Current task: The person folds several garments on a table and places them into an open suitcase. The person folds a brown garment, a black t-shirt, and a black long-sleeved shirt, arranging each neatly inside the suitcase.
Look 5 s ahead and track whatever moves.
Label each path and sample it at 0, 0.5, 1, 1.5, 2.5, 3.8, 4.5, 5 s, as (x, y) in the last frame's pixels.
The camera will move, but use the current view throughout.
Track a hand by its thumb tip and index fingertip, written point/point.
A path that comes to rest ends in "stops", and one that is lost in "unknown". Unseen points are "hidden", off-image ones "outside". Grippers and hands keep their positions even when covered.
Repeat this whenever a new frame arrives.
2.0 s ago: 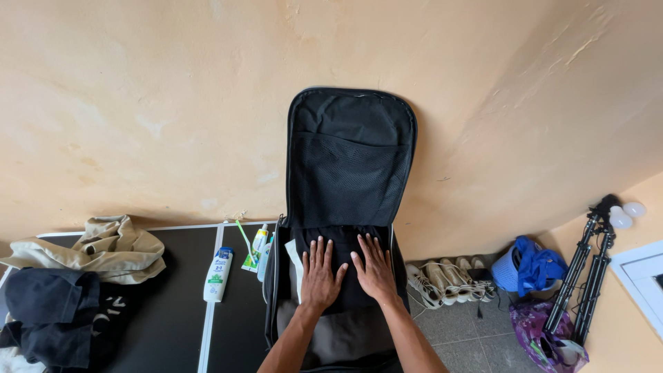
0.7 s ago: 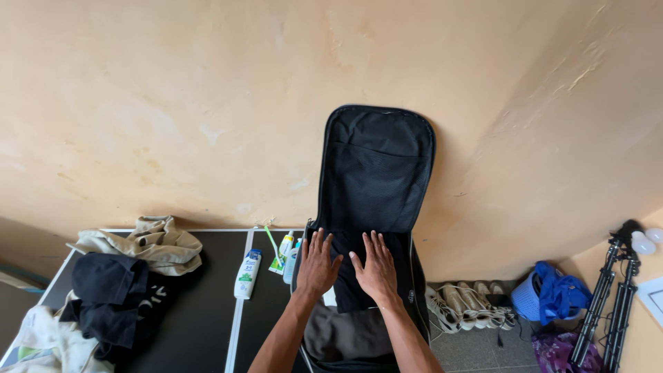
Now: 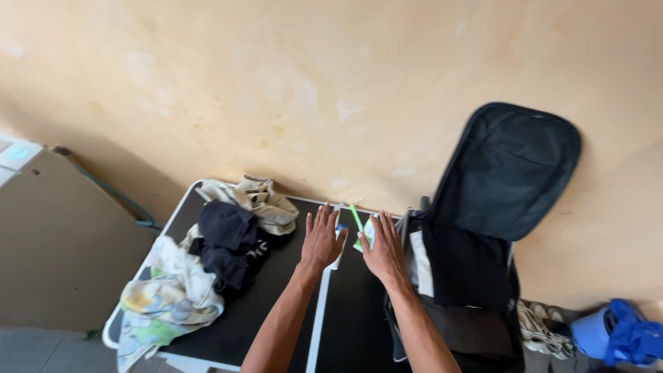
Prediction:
black t-shirt with white print: (229, 245) (229, 245) (229, 245) (227, 235) (233, 244) (288, 267) (300, 262) (304, 255)
left hand: (345, 230)/(335, 211) (268, 223)/(258, 207) (241, 234)/(232, 220) (215, 265)/(207, 254) (222, 276)/(220, 266) (269, 238)/(277, 222) (283, 297)/(274, 256) (266, 248)/(263, 258)
right hand: (360, 234)/(373, 215) (283, 227)/(297, 208) (245, 244)/(258, 225) (218, 279)/(225, 250) (258, 248)/(257, 241) (319, 272)/(330, 255) (343, 246)/(334, 236) (339, 248)/(338, 238)

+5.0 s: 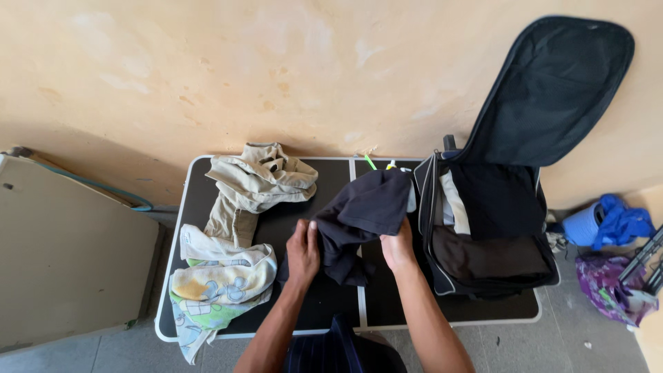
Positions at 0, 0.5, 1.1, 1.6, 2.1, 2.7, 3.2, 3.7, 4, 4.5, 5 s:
black t-shirt with white print: (350, 223) (343, 234) (355, 246) (353, 236) (335, 242) (330, 235) (332, 230) (327, 247) (331, 253) (332, 260) (331, 267)
left hand: (313, 225)/(311, 236) (319, 205)/(323, 221) (325, 252)/(312, 222) (291, 227)/(294, 228) (263, 204)/(254, 217) (284, 252)/(280, 249) (293, 241)/(293, 250) (267, 261)/(263, 255) (246, 271)/(257, 262) (223, 285)/(221, 286) (254, 271)/(234, 264)
right hand: (389, 210)/(382, 199) (333, 253)/(346, 227) (390, 220)/(365, 214) (424, 206)/(403, 202) (404, 221)/(389, 225) (380, 261)/(403, 246) (387, 282)/(389, 276) (395, 279)/(412, 286) (415, 288)/(415, 303) (421, 285)/(419, 296) (404, 291)/(416, 297)

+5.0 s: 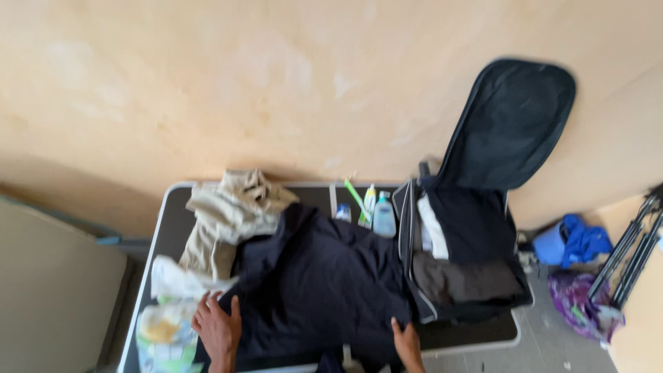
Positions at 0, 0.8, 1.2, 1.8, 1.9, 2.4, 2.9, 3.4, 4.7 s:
black t-shirt with white print: (316, 288) (322, 273) (314, 270) (310, 274) (310, 275) (308, 280) (317, 277) (310, 282) (291, 278)
left hand: (237, 296)/(216, 290) (284, 232)/(273, 219) (268, 208)/(271, 199) (237, 289)/(210, 278) (237, 296)/(206, 286) (214, 298)/(206, 311) (207, 299)/(196, 299) (216, 306)/(181, 302) (224, 256)/(231, 241)
right hand: (389, 308)/(402, 314) (378, 306)/(400, 288) (371, 312)/(381, 303) (378, 299)/(390, 286) (378, 298)/(392, 285) (381, 299)/(392, 284) (403, 307)/(408, 291) (390, 312)/(396, 299) (289, 237)/(295, 245)

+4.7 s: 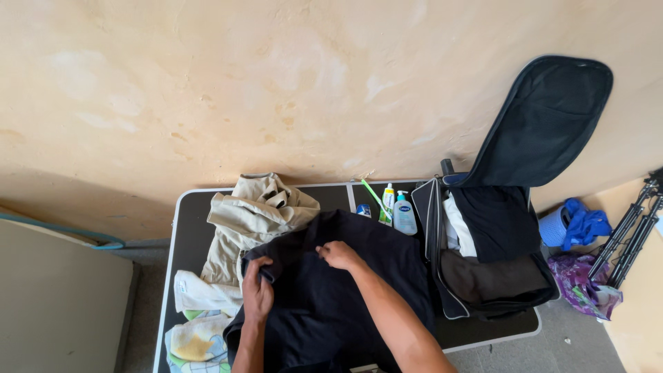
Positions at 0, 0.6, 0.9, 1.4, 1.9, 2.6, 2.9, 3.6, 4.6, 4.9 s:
black t-shirt with white print: (326, 292) (342, 305) (334, 314) (334, 312) (320, 283) (322, 280) (328, 278) (321, 279) (317, 252) (313, 258)
left hand: (262, 275)/(268, 259) (242, 306)/(253, 306) (235, 312)/(245, 310) (234, 306)/(242, 301) (247, 258)/(215, 245) (243, 324)/(221, 338) (229, 320)/(214, 328) (237, 339)/(221, 348) (231, 323)/(215, 321) (226, 328)/(222, 325)
right hand: (316, 247)/(321, 255) (345, 258)/(352, 237) (355, 284)/(355, 271) (349, 267)/(352, 256) (379, 238)/(388, 216) (421, 303)/(425, 289) (432, 306)/(433, 294) (413, 348)/(420, 357) (416, 285)/(421, 274) (416, 287)/(416, 279)

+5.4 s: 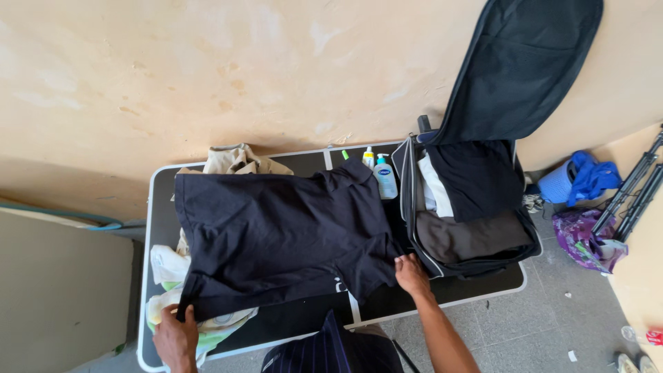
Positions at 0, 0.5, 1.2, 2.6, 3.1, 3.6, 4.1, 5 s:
black t-shirt with white print: (286, 236) (285, 238) (284, 234) (285, 233) (288, 234) (300, 236) (291, 234) (282, 243)
left hand: (192, 305)/(173, 305) (213, 284)/(210, 278) (212, 288)/(208, 281) (342, 254)/(330, 247) (344, 262)/(330, 249) (290, 277)/(279, 268) (202, 293)/(169, 301) (192, 295)/(181, 300)
right hand: (394, 258)/(398, 260) (382, 239)/(383, 240) (380, 247)/(388, 243) (387, 259)/(392, 259) (385, 242)/(383, 236) (392, 271)/(398, 245) (383, 268)/(411, 253) (388, 272)/(408, 260)

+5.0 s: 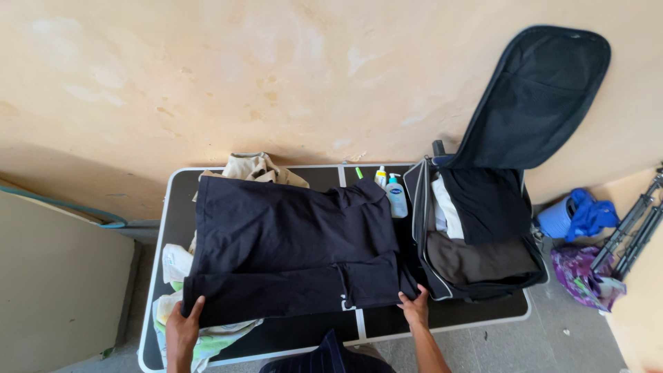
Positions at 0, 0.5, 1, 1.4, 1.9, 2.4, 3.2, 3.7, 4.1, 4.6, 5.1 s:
black t-shirt with white print: (295, 251) (301, 279) (302, 281) (307, 273) (311, 269) (313, 269) (302, 299) (299, 301) (303, 298) (301, 291) (305, 289)
left hand: (202, 297)/(190, 301) (203, 325)/(180, 334) (181, 315)/(165, 320) (215, 238)/(205, 239) (216, 218)/(206, 216) (213, 219)/(213, 217) (174, 288)/(185, 292) (196, 273)/(182, 284) (200, 253)/(195, 261) (212, 264)/(192, 259) (204, 270)/(190, 267)
right hand: (397, 286)/(417, 276) (408, 310)/(416, 305) (400, 302)/(408, 293) (381, 236)/(388, 232) (380, 205)/(384, 208) (394, 187)/(391, 189) (412, 316)/(402, 321) (396, 254)/(403, 250) (400, 234)/(395, 238) (393, 239)/(401, 238) (395, 252)/(406, 250)

